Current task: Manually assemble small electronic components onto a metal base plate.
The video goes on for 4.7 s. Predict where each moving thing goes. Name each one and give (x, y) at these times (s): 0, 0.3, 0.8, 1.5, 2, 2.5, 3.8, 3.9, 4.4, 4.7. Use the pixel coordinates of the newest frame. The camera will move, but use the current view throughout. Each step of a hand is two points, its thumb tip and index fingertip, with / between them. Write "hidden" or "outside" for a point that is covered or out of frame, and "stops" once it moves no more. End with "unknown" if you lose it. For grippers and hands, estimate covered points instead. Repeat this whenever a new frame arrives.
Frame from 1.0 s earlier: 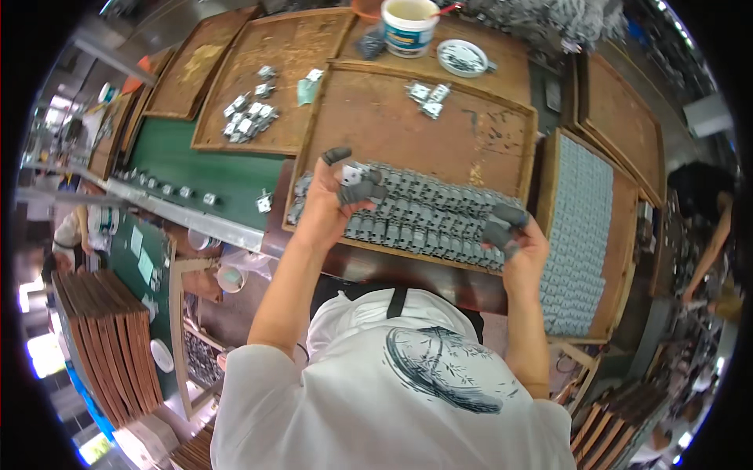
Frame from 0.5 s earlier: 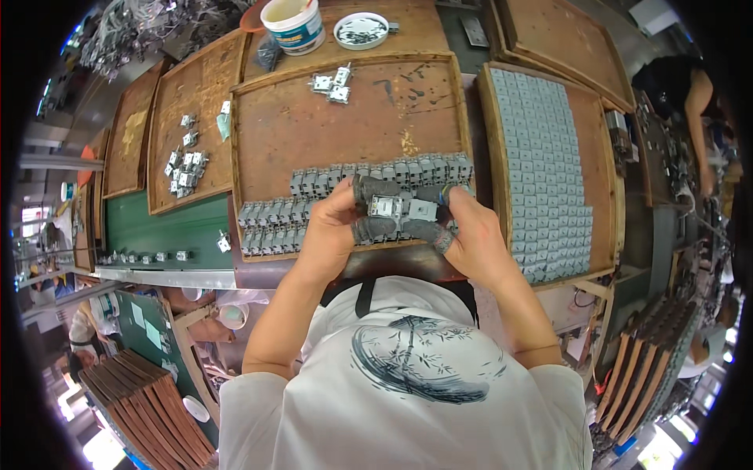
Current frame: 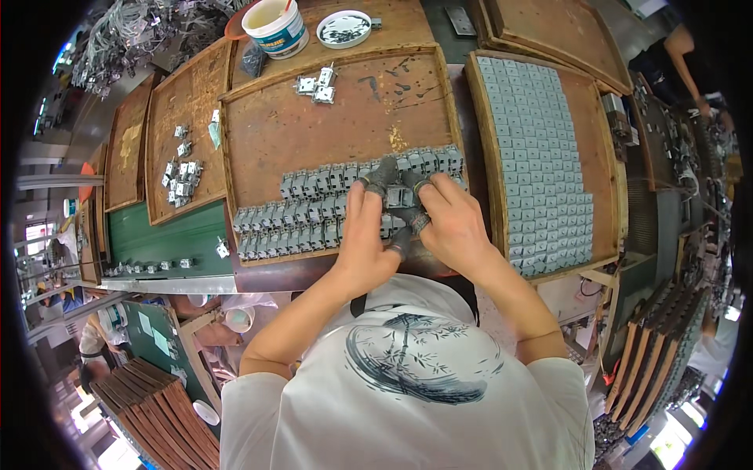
small metal switch component: (398, 197) (401, 215) (411, 222) (428, 207) (430, 208) (422, 202) (282, 180) (274, 177) (267, 190) (278, 188)
gray square cover plate: (404, 197) (406, 216) (416, 221) (440, 210) (438, 210) (428, 204) (283, 179) (275, 175) (268, 188) (277, 186)
gray square cover plate: hidden hidden hidden hidden hidden hidden hidden hidden (572, 186) (550, 174)
left hand: (394, 235)/(391, 186) (404, 234)/(403, 185) (410, 246)/(416, 195) (410, 222)/(421, 197) (388, 223)/(419, 199) (407, 228)/(415, 189) (290, 196)/(281, 156) (272, 195)/(270, 158) (276, 197)/(286, 176) (217, 232)/(211, 232)
right hand: (422, 211)/(421, 196) (403, 235)/(411, 215) (400, 244)/(412, 223) (436, 227)/(450, 213) (444, 226)/(454, 218) (431, 225)/(442, 216) (593, 194)/(592, 186) (595, 192)/(596, 183) (571, 182)/(574, 170) (543, 169)/(544, 155)

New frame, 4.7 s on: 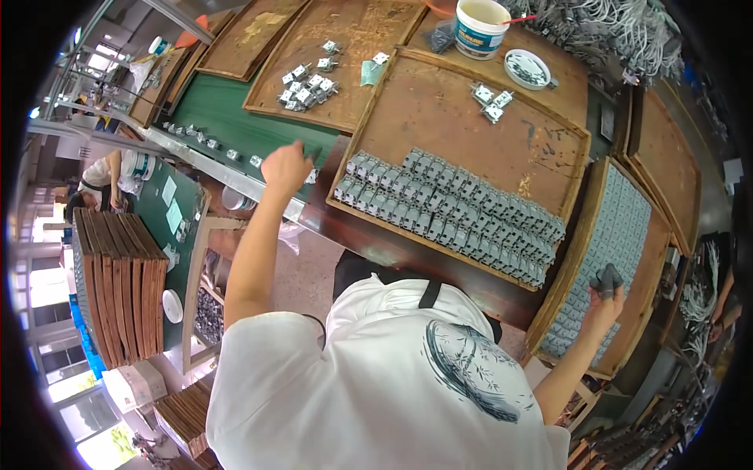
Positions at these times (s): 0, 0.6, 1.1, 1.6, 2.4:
small metal switch component: (311, 176) (323, 158) (335, 140) (517, 236) (523, 243)
gray square cover plate: (607, 283) (576, 266) (558, 259) (525, 252) (521, 248)
left hand: (311, 156)/(303, 152) (304, 175)/(299, 157) (338, 153)/(337, 139) (498, 246)/(521, 223) (500, 259)/(529, 225)
right hand: (606, 277)/(611, 267) (574, 256)/(577, 246) (553, 252)/(558, 238) (521, 265)/(539, 256) (519, 262)/(533, 252)

